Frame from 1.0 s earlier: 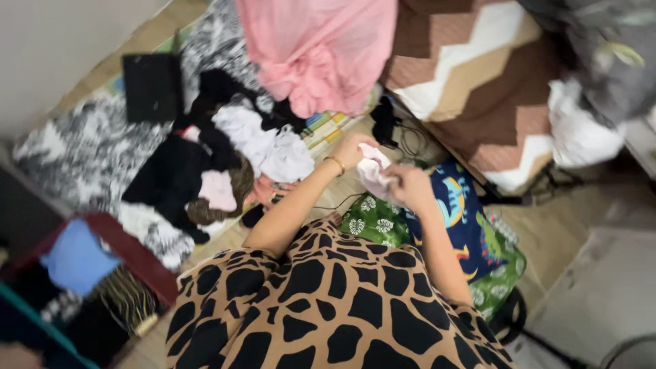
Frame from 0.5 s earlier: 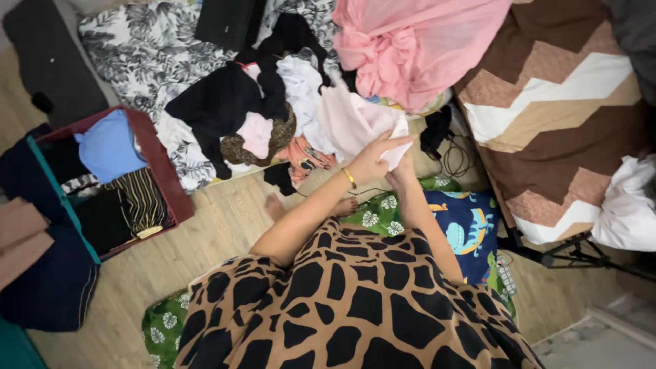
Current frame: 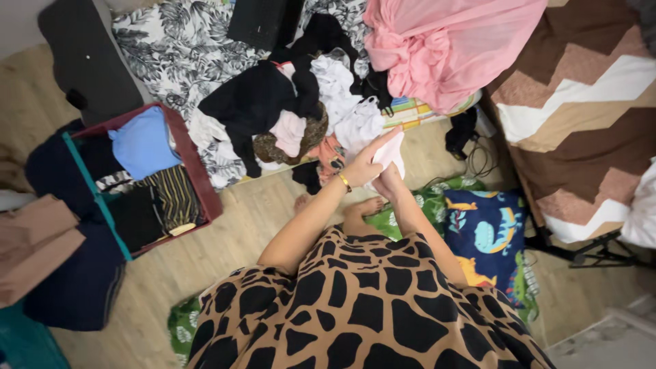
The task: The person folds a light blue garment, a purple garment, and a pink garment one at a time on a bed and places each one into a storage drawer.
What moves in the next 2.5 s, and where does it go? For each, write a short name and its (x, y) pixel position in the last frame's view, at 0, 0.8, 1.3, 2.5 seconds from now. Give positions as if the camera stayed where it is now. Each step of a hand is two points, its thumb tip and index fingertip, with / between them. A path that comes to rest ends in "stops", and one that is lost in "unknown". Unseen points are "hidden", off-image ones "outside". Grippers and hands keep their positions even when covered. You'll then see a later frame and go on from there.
small pale pink garment: (390, 154) (298, 157) (313, 174) (362, 161)
left hand: (377, 167)/(399, 130) (287, 165)/(286, 109) (300, 161)/(312, 127) (328, 144)/(345, 139)
right hand: (376, 153)/(368, 149) (312, 160)/(309, 150) (328, 150)/(321, 161) (411, 162)/(414, 159)

